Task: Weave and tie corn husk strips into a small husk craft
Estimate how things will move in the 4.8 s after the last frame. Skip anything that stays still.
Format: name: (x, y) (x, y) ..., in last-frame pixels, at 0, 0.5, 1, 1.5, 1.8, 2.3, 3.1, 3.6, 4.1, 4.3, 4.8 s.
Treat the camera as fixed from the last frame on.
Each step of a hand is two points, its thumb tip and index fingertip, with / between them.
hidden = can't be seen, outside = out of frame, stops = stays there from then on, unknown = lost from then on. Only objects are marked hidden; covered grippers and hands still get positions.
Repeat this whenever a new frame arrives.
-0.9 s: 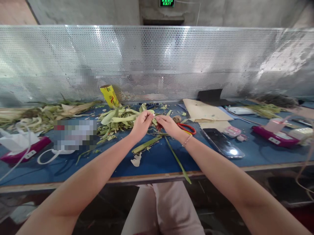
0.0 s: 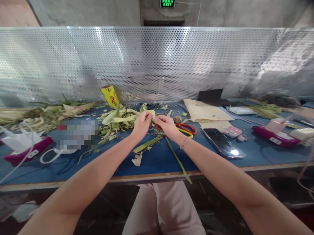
right hand: (153, 117)/(157, 125) (153, 121)/(154, 126) (155, 119)/(157, 124) (156, 117)/(160, 124) (159, 112)/(162, 119) (157, 117)/(160, 123) (160, 114)/(162, 121) (157, 115)/(157, 120) (160, 113)/(160, 119) (158, 113)/(160, 119) (154, 120)/(159, 125)

